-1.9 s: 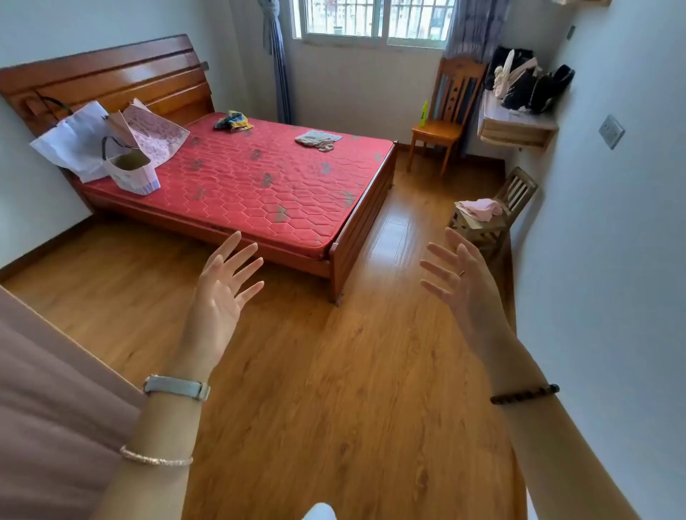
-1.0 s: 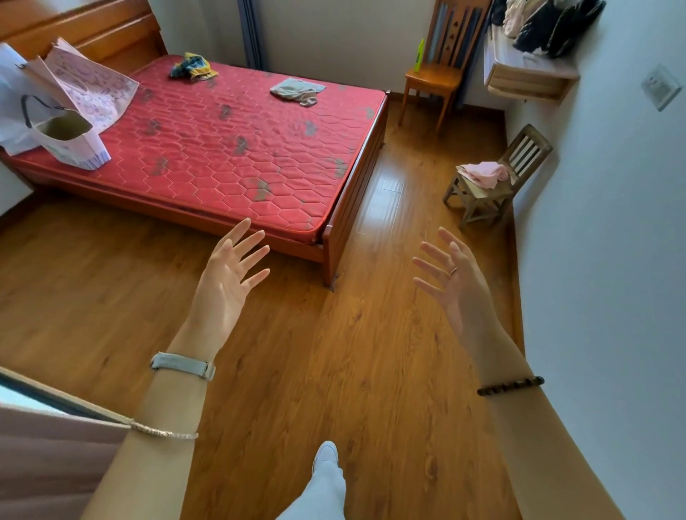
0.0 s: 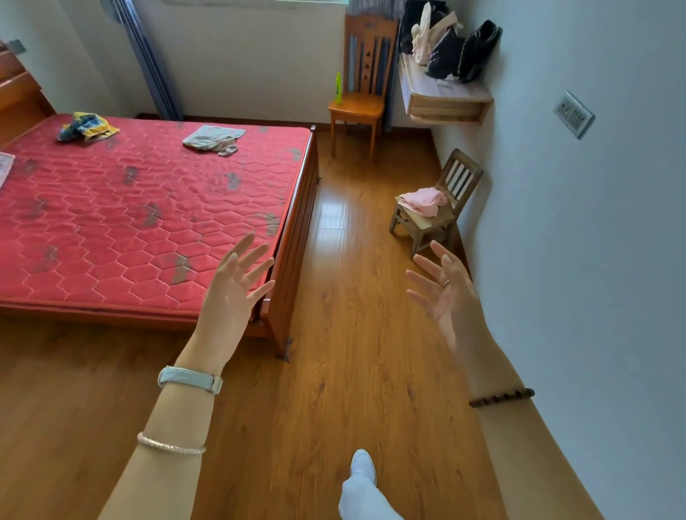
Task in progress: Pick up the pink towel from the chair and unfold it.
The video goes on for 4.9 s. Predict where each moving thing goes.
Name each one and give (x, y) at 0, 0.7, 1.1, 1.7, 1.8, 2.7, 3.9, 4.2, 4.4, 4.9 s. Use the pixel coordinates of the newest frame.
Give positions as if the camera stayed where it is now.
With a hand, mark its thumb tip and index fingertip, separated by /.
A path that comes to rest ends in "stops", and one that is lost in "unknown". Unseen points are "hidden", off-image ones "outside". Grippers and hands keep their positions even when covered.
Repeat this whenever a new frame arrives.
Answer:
pink towel: (423, 201) (423, 201) (423, 201) (423, 201) (423, 201) (423, 201) (423, 201) (423, 201) (423, 194) (421, 147)
left hand: (247, 254)/(256, 236) (346, 172)/(343, 172) (339, 137)/(346, 132) (341, 111)/(348, 108) (346, 110)/(354, 106) (393, 90)/(399, 92) (428, 181)/(428, 182) (433, 193)/(429, 194) (430, 189)/(426, 190) (420, 125)/(424, 127)
right hand: (438, 258)/(427, 242) (473, 189)/(464, 192) (459, 155)/(454, 153) (448, 119)/(445, 120) (450, 118)/(447, 120) (465, 99)/(462, 102) (450, 186)/(444, 193) (445, 196)/(435, 197) (439, 186)/(429, 188) (427, 123)/(432, 129)

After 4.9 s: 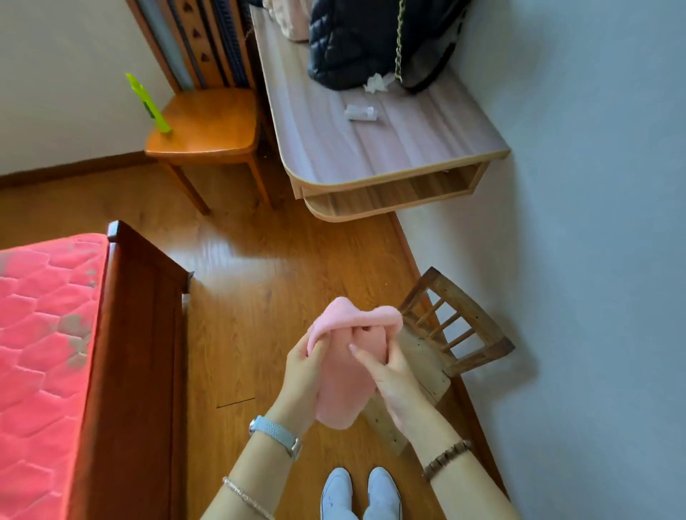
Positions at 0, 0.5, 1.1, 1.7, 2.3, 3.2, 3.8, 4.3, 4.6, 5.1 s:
pink towel: (348, 359) (165, 375) outside outside outside outside outside outside outside hidden
left hand: (328, 329)/(341, 326) outside/(51, 350) outside outside outside outside outside outside unknown
right hand: (350, 344)/(367, 319) (145, 342)/(158, 322) outside outside outside outside outside outside unknown

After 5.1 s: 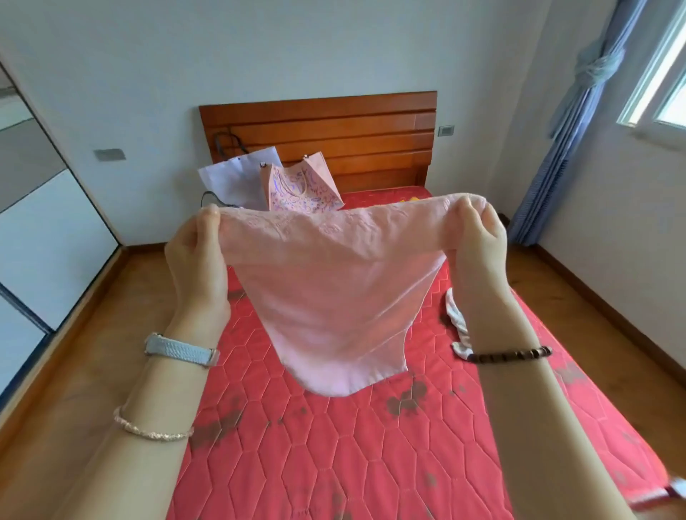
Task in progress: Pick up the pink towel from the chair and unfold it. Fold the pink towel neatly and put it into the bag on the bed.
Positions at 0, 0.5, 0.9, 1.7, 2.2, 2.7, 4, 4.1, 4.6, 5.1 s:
pink towel: (336, 287) (333, 351) (338, 380) (340, 423) (340, 421) (341, 441) (343, 448) (343, 448) (343, 445) (341, 434)
left hand: (213, 207)/(237, 222) (213, 253)/(225, 263) (269, 323)/(276, 323) (294, 430)/(298, 431) (289, 422)/(293, 418) (289, 485)/(294, 488) (291, 473)/(290, 458) (292, 453)/(291, 442) (293, 396)/(292, 401) (286, 388)/(286, 385)
right hand: (461, 202)/(452, 209) (431, 251)/(428, 255) (395, 319)/(395, 316) (382, 423)/(380, 425) (394, 416)/(389, 415) (402, 478)/(397, 483) (398, 458)/(401, 455) (395, 443)/(398, 439) (382, 389)/(383, 396) (380, 378)/(378, 372)

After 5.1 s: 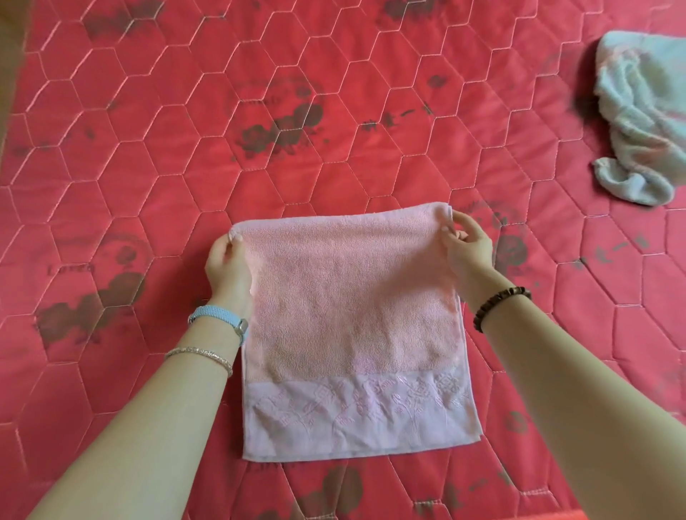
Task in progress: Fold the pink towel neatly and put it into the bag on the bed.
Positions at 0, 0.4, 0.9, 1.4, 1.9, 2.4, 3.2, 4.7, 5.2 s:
pink towel: (354, 332) (353, 324) (350, 324) (350, 324) (350, 324) (350, 324) (350, 324) (370, 443) (370, 432)
left hand: (238, 235)/(240, 229) (239, 239)/(238, 231) (280, 258)/(283, 224) (323, 252)/(303, 212) (289, 247)/(259, 213) (311, 324)/(293, 290) (270, 393)/(250, 359) outside (245, 465)/(237, 487)
right hand: (443, 228)/(441, 214) (442, 225)/(445, 202) (420, 232)/(419, 197) (360, 238)/(370, 203) (378, 234)/(397, 197) (384, 305)/(399, 266) (413, 379)/(427, 338) outside/(495, 518) (497, 443)/(523, 473)

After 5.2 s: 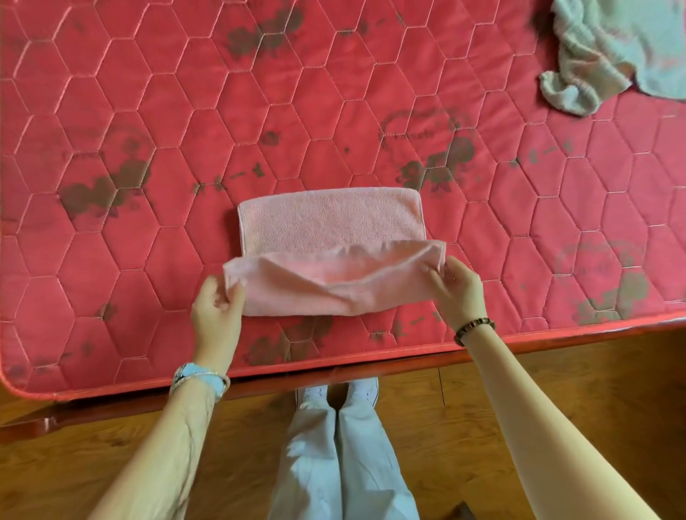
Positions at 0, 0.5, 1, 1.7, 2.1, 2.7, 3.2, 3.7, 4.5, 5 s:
pink towel: (334, 255) (331, 231) (329, 231) (331, 236) (331, 236) (331, 236) (334, 237) (333, 226) (380, 231) (383, 228)
left hand: (244, 280)/(239, 292) (238, 212)/(235, 228) (252, 219)/(237, 202) (285, 238)/(259, 208) (327, 253)/(315, 221) (265, 259)/(230, 241) (256, 265)/(246, 262) (284, 247)/(276, 224) (358, 237)/(352, 206) (381, 243)/(362, 199)
right hand: (424, 267)/(440, 285) (421, 197)/(424, 219) (412, 198)/(417, 178) (394, 214)/(410, 188) (343, 248)/(349, 217) (392, 246)/(405, 215) (305, 232)/(311, 197) (304, 216)/(298, 206) (413, 233)/(416, 203) (430, 227)/(427, 181)

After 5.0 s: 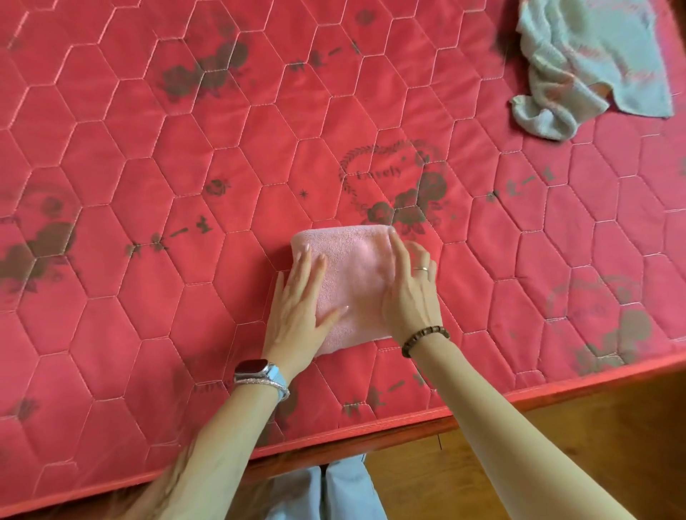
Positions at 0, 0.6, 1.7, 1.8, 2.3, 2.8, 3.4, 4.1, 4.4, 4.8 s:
pink towel: (347, 286) (344, 284) (347, 286) (347, 286) (341, 286) (314, 304) hidden hidden hidden hidden
left hand: (345, 304)/(320, 253) (363, 316)/(324, 246) (313, 285)/(302, 276) (315, 284)/(311, 282) (303, 279)/(307, 280) (228, 290)/(242, 302) unknown
right hand: (400, 283)/(393, 231) (349, 279)/(366, 232) (389, 277)/(403, 264) (383, 270)/(390, 275) (380, 268)/(400, 289) (375, 286)/(385, 311) unknown

